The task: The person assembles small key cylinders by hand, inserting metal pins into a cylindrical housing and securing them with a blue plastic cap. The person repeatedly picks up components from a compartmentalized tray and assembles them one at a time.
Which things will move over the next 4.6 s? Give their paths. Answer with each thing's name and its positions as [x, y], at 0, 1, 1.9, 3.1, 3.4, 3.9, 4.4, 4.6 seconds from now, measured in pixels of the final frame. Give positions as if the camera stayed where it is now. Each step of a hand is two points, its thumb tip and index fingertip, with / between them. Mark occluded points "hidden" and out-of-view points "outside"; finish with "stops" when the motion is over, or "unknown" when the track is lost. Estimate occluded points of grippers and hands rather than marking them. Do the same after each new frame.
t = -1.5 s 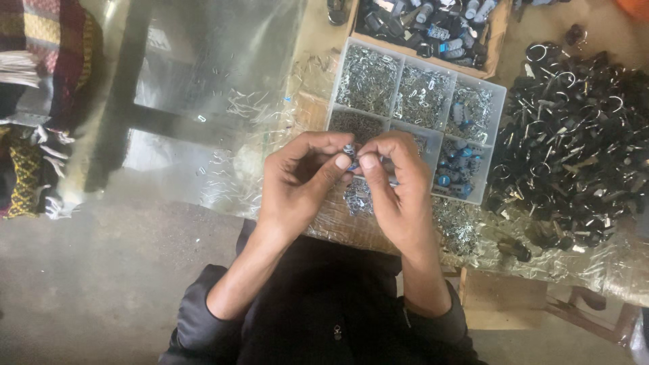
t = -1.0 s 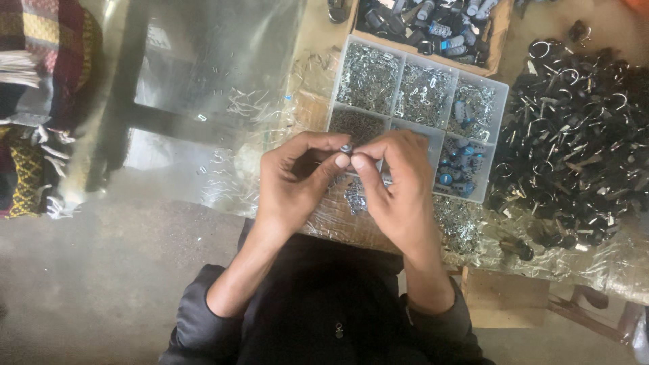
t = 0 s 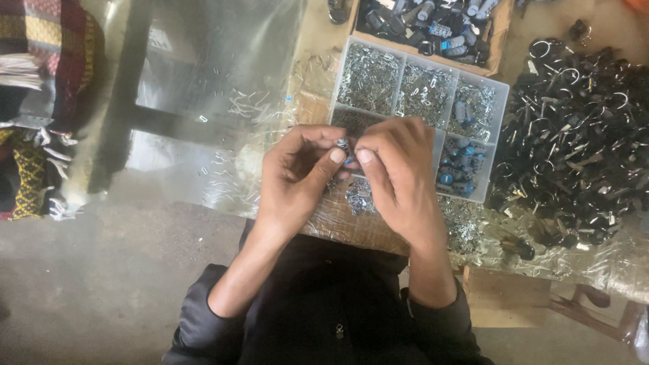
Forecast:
grey key cylinder with blue cap: [345, 151] [347, 173] [325, 153] [346, 171] [349, 173] [322, 199] [339, 239] [349, 246]
left hand: [339, 156]/[339, 133] [342, 171]/[349, 153] [317, 151]/[319, 135] [341, 171]/[347, 151] [344, 173]/[350, 154] [304, 192]/[313, 183] [326, 236]/[333, 223] [337, 243]/[344, 230]
right hand: [361, 151]/[363, 150] [355, 174]/[359, 167] [366, 130]/[377, 142] [356, 173]/[361, 170] [351, 179]/[369, 175] [548, 232]/[547, 226] [498, 254]/[504, 246] [470, 257]/[473, 250]

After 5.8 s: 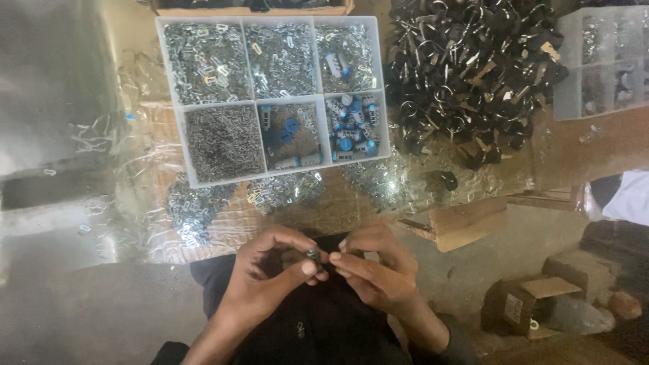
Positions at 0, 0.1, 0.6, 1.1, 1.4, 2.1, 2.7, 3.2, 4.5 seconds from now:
grey key cylinder with blue cap: [314, 259] [318, 258] [305, 253] [272, 247] [266, 245] [288, 249] [290, 238] [284, 242] [301, 241]
left hand: [310, 265]/[310, 247] [312, 265]/[311, 246] [301, 254]/[303, 235] [270, 247]/[270, 232] [263, 243]/[261, 227] [281, 248]/[279, 230] [285, 244]/[285, 224] [280, 247]/[279, 231] [297, 242]/[299, 225]
right hand: [337, 263]/[337, 258] [331, 260]/[327, 256] [302, 245]/[325, 251] [294, 240]/[295, 190] [300, 231]/[299, 204] [302, 239]/[307, 237] [294, 233]/[298, 228] [302, 235]/[300, 198] [307, 238]/[312, 230]

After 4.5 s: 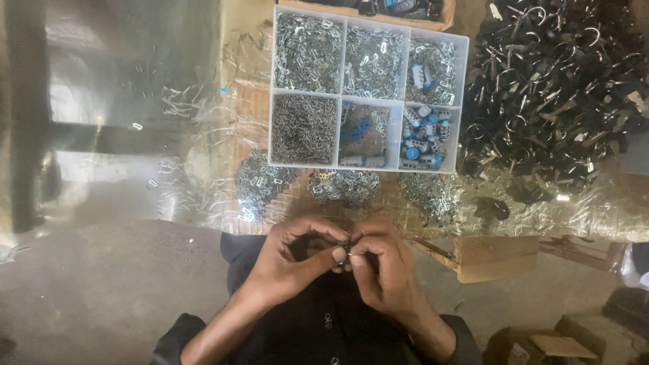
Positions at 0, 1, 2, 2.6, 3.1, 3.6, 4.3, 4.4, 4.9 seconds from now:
grey key cylinder with blue cap: [344, 255] [259, 242] [258, 241] [271, 246] [298, 260] [277, 248] [283, 258] [288, 260] [306, 301]
left hand: [340, 255]/[345, 239] [256, 240]/[252, 225] [254, 241]/[251, 225] [261, 244]/[267, 226] [293, 265]/[297, 245] [271, 247]/[272, 229] [276, 259]/[279, 239] [283, 261]/[285, 241] [297, 308]/[304, 291]
right hand: [350, 253]/[357, 247] [355, 217]/[358, 213] [300, 237]/[311, 212] [303, 245]/[303, 234] [303, 260]/[306, 252] [318, 225]/[314, 215] [304, 250]/[307, 244] [304, 252]/[309, 248] [302, 306]/[319, 282]

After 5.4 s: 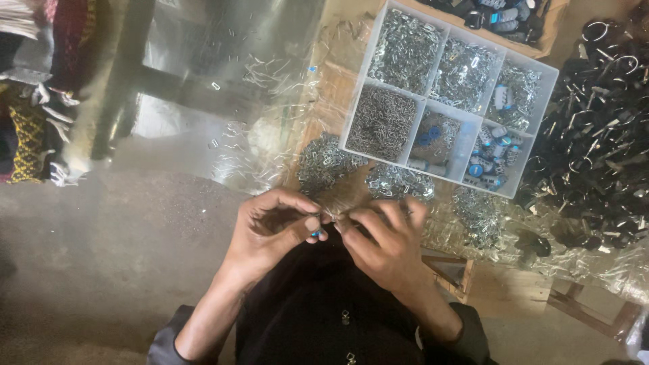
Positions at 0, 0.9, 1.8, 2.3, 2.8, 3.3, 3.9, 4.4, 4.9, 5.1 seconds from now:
grey key cylinder with blue cap: [316, 226] [326, 232] [340, 235] [355, 234] [371, 248] [368, 257] [385, 253] [404, 261] [403, 281] [397, 277]
black-headed key: [535, 244] [535, 244] [535, 244] [535, 244] [535, 244] [533, 249] [543, 287] [399, 259] [402, 289] [407, 283]
left hand: [313, 224]/[314, 210] [322, 232]/[325, 217] [336, 236]/[339, 219] [350, 235]/[356, 217] [369, 256]/[374, 235] [365, 263]/[373, 239] [385, 265]/[389, 244] [398, 272]/[406, 250] [388, 294]/[408, 277] [387, 284]/[396, 267]
right hand: [337, 225]/[343, 226] [344, 222]/[351, 205] [353, 244]/[355, 241] [355, 233]/[375, 248] [363, 263]/[384, 263] [543, 267]/[549, 248] [563, 284]/[565, 272] [420, 249]/[409, 231] [384, 293]/[405, 251] [407, 299]/[408, 276]

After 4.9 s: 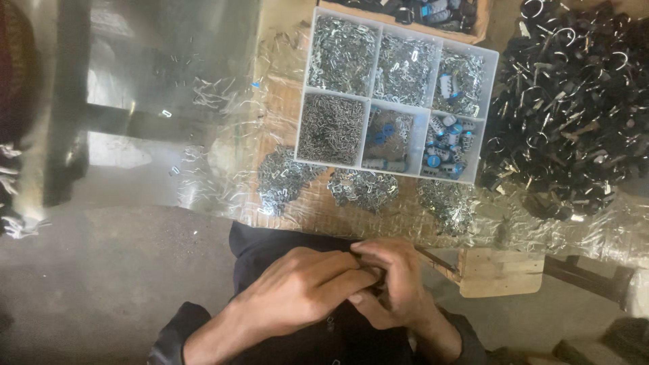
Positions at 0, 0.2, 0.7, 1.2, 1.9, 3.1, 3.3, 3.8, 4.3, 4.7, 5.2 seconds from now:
grey key cylinder with blue cap: hidden hidden hidden hidden [331, 137] [328, 150] [330, 152] [329, 156] [329, 164] [327, 160] [329, 166]
left hand: [352, 290]/[368, 271] [348, 281]/[352, 263] [330, 254]/[322, 242] [422, 190]/[435, 172] [333, 147]/[321, 131] [321, 152]/[323, 131] [322, 155]/[324, 134] [320, 159]/[325, 135] [323, 166]/[326, 144] [320, 167]/[319, 144] [324, 175]/[325, 154]
right hand: [354, 289]/[369, 246] [373, 292]/[373, 270] [603, 214]/[625, 196] [513, 213]/[520, 213] [379, 154]/[386, 141] [343, 144]/[346, 146] [340, 144]/[346, 148] [338, 152]/[344, 154] [352, 144]/[365, 161] [341, 159]/[345, 159] [333, 175]/[342, 176]

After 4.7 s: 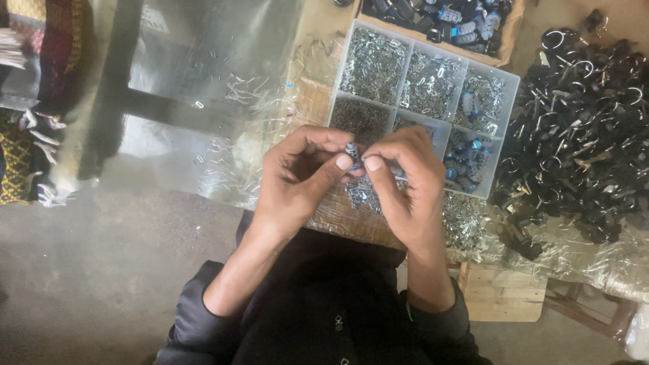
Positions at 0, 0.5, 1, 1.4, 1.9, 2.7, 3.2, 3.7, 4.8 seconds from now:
grey key cylinder with blue cap: [353, 155] [354, 162] [351, 167] [332, 153] [329, 150] [354, 163] [356, 162] [359, 159] [356, 262]
left hand: [346, 161]/[347, 138] [348, 170]/[352, 150] [344, 169]/[345, 150] [326, 156]/[324, 138] [324, 153]/[322, 133] [347, 163]/[350, 143] [349, 165]/[353, 145] [348, 158]/[354, 139] [348, 263]/[354, 246]
right hand: [367, 154]/[371, 155] [358, 170]/[367, 171] [366, 167]/[370, 167] [358, 135]/[373, 131] [370, 120]/[378, 128] [368, 152]/[373, 152] [365, 154]/[373, 157] [401, 169]/[433, 129] [443, 265]/[445, 257]

